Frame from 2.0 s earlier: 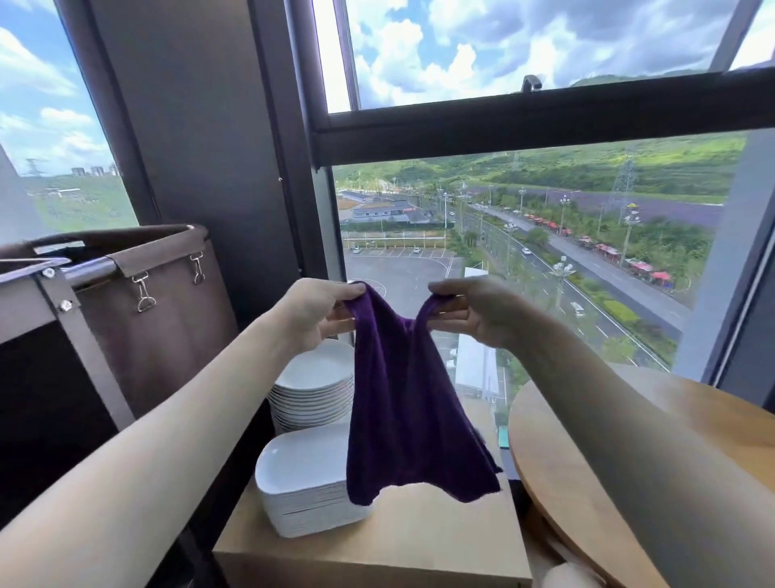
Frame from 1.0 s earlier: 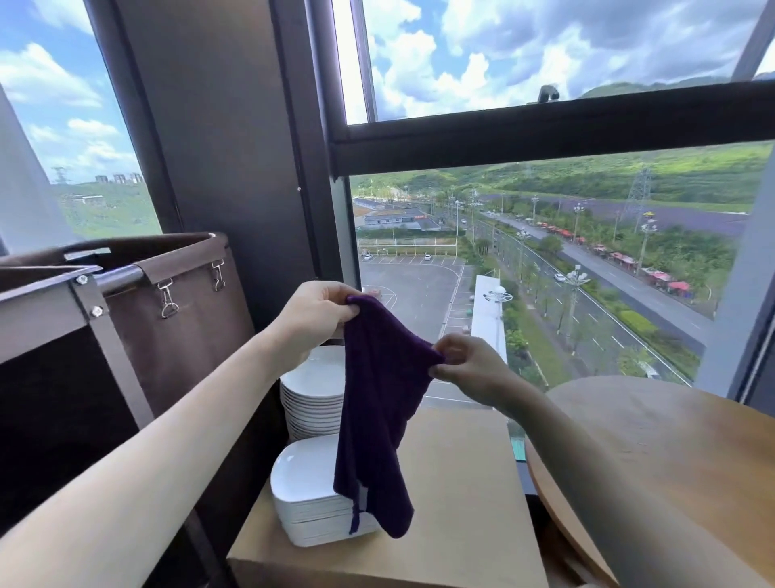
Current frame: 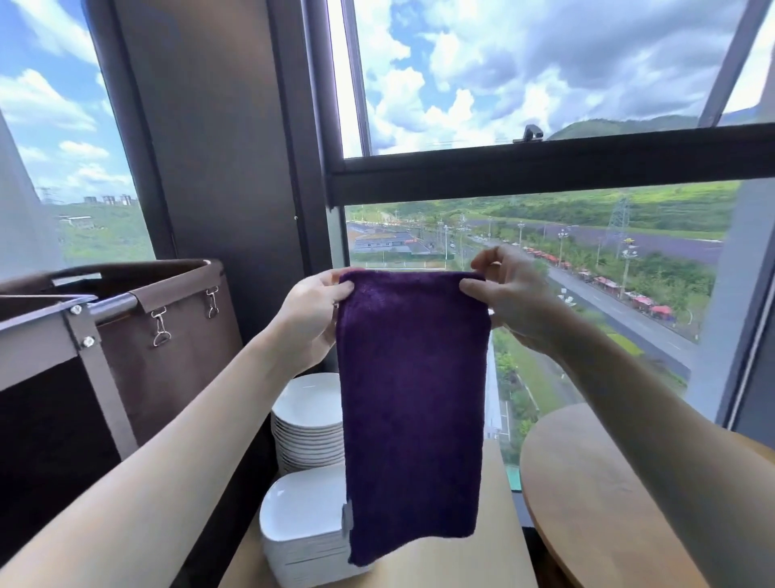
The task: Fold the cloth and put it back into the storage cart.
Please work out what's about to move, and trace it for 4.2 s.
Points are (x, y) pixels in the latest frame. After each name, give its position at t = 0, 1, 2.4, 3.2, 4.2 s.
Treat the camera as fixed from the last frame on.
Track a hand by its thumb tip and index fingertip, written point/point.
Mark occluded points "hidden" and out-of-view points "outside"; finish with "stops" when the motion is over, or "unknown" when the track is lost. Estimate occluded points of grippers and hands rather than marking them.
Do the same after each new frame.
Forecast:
purple cloth: (412, 406) (414, 451) (415, 427) (399, 376) (398, 435)
left hand: (347, 288)/(369, 278) (382, 427)/(388, 438) (362, 389)/(363, 389) (368, 319)/(374, 336) (376, 445)/(372, 415)
right hand: (458, 282)/(469, 268) (406, 383)/(399, 389) (461, 385)/(468, 392) (447, 363)/(435, 353) (420, 434)/(410, 406)

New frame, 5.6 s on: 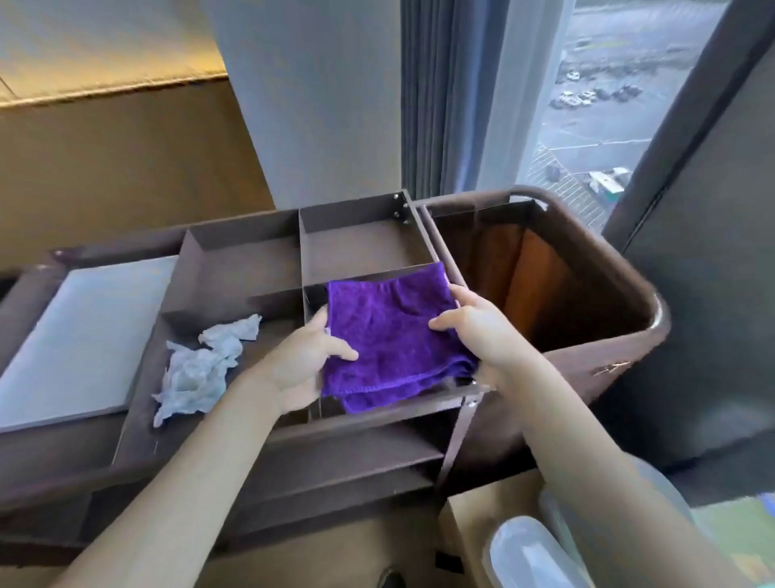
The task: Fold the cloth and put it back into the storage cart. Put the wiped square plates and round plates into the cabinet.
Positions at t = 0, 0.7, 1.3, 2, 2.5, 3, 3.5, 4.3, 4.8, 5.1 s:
stack of white rectangular plates: (533, 558) (533, 558) (533, 558) (533, 558) (533, 558) (546, 585) (547, 583) (544, 580) (447, 563) (403, 547)
left hand: (363, 362)/(367, 303) (384, 374)/(377, 306) (406, 357)/(392, 304) outside (508, 566)/(510, 528) (503, 555)/(505, 531) (503, 558)/(502, 541) (506, 554)/(502, 519) (410, 549)/(401, 513) (380, 531)/(371, 508)
right hand: (432, 333)/(421, 296) (391, 366)/(389, 306) (428, 372)/(423, 333) outside outside outside outside outside outside/(489, 569) (434, 565)/(438, 562)

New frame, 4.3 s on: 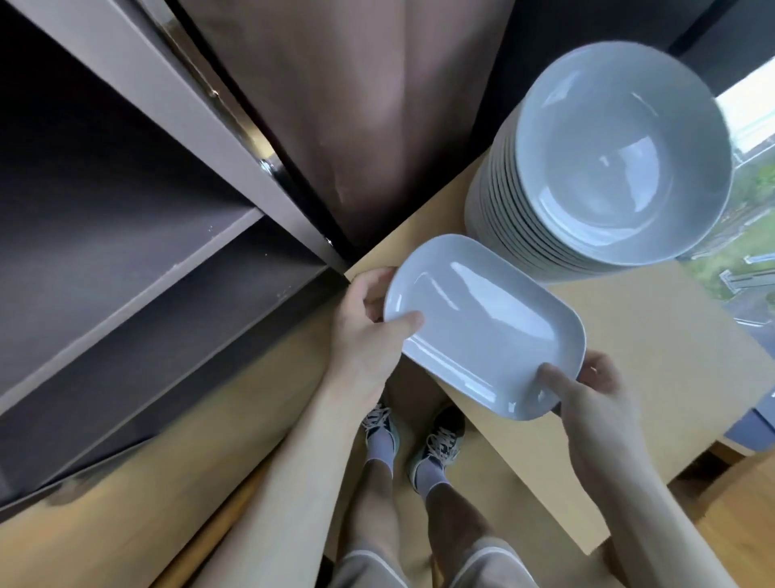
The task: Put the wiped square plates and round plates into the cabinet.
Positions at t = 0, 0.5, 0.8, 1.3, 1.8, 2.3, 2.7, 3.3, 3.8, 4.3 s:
stack of white rectangular plates: (484, 327) (341, 379) (281, 382) (271, 296) (266, 259) (268, 241) (257, 243) stops
stack of white rectangular plates: hidden (498, 305) (498, 305) (498, 305) (498, 305) (498, 305) (498, 305) (471, 311) (473, 324) (401, 352)
left hand: (420, 320)/(402, 274) (272, 384)/(253, 339) (225, 380)/(217, 350) (243, 309)/(225, 291) (245, 273)/(237, 261) (255, 263)/(236, 236) (288, 329)/(295, 313) (421, 312)/(431, 307) (423, 329)/(427, 294) (339, 347)/(337, 316)
right hand: (539, 372)/(550, 357) (384, 396)/(400, 351) (327, 380)/(334, 371) (307, 306)/(315, 297) (285, 265)/(303, 264) (276, 274)/(294, 253) (364, 377)/(345, 361) (536, 357)/(529, 359) (539, 369)/(536, 360) (451, 404)/(467, 373)

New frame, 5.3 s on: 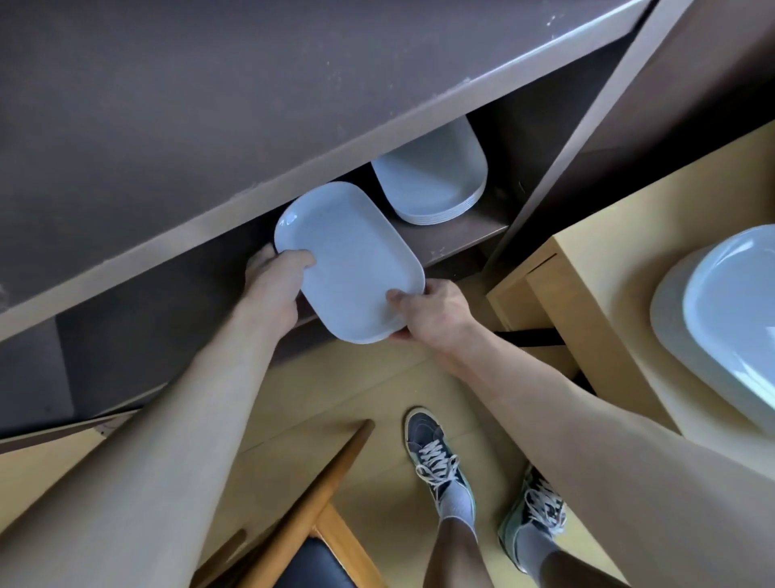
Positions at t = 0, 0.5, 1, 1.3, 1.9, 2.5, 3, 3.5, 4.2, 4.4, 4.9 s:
stack of white rectangular plates: (350, 262) (344, 246) (332, 215) (337, 215) (333, 201) stops
stack of white rectangular plates: (727, 321) (727, 321) (727, 321) (727, 321) (727, 321) (676, 342) (673, 353) (429, 365) (268, 289) (263, 279) (261, 281)
left hand: (315, 262)/(307, 245) (316, 277)/(295, 244) (301, 236)/(300, 207) (303, 235)/(307, 202) (525, 337)/(550, 313) (710, 306)/(689, 292) (680, 328)/(627, 295) (353, 360)/(354, 338) (209, 283)/(191, 268) (207, 271)/(194, 258) (249, 337)/(242, 322)
right hand: (389, 292)/(395, 291) (362, 262)/(392, 268) (371, 245)/(365, 239) (375, 242)/(373, 242) (620, 377)/(602, 347) outside outside (478, 428)/(501, 396) (297, 319)/(327, 314) (283, 315)/(316, 310) (286, 325)/(306, 324)

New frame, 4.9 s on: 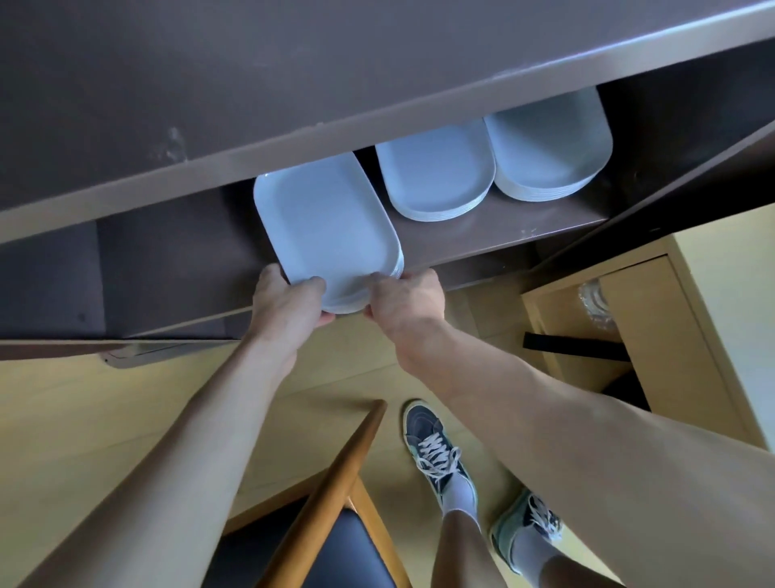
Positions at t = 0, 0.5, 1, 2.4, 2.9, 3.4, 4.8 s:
stack of white rectangular plates: (327, 230) (328, 200) (338, 201) stops
left hand: (314, 285)/(306, 268) (301, 224)/(306, 211) (315, 219)/(270, 217) outside outside outside outside
right hand: (362, 278)/(373, 284) (358, 234)/(364, 239) (387, 253)/(391, 258) outside outside outside outside

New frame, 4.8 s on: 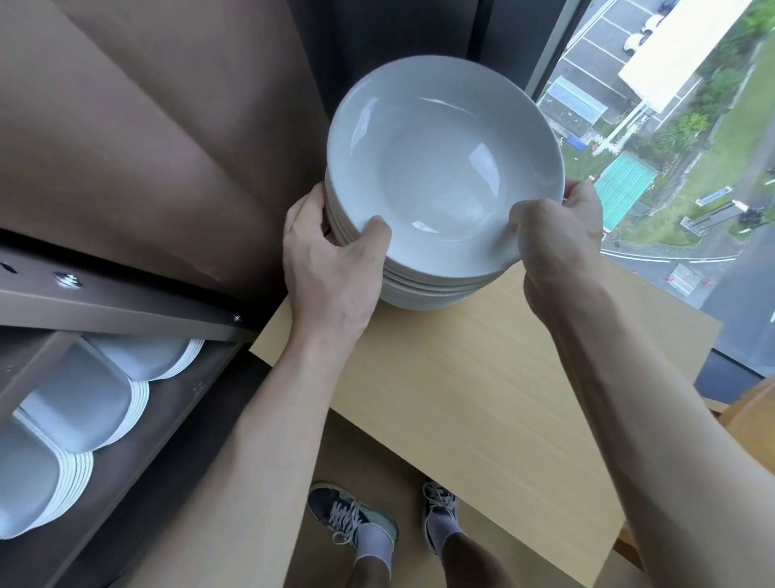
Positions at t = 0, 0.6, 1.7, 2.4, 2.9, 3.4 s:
stack of white round plates: (444, 172) (445, 170) (213, 416) outside outside outside
left hand: (379, 222)/(363, 184) (389, 230)/(332, 182) outside/(89, 473) outside outside outside
right hand: (520, 218)/(532, 191) (524, 227)/(525, 193) (353, 429)/(354, 310) outside outside outside

